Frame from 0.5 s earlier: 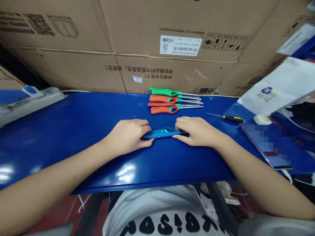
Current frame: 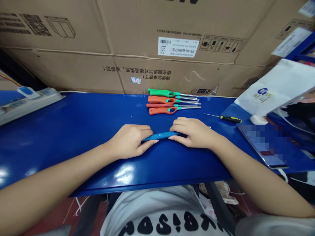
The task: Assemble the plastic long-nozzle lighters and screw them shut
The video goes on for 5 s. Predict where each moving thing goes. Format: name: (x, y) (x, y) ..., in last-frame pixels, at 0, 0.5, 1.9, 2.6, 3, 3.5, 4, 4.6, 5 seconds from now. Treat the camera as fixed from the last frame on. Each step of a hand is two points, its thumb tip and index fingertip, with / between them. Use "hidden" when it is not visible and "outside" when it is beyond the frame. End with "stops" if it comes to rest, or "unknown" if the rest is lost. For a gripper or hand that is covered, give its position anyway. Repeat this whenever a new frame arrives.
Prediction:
blue long-nozzle lighter: (163, 136) (164, 141) (163, 137) (164, 136) (160, 129) (161, 133) (162, 137) (161, 133) (164, 130)
left hand: (157, 141)/(149, 142) (159, 145)/(152, 146) (157, 144)/(156, 142) (155, 142)/(152, 141) (150, 134)/(149, 133) (155, 139)/(152, 140) (155, 143)/(153, 143) (155, 138)/(155, 134) (153, 137)/(153, 131)
right hand: (171, 139)/(172, 135) (168, 143)/(166, 141) (174, 140)/(179, 141) (171, 140)/(180, 141) (182, 133)/(182, 127) (174, 134)/(175, 133) (173, 138)/(176, 141) (172, 134)/(172, 135) (180, 128)/(182, 127)

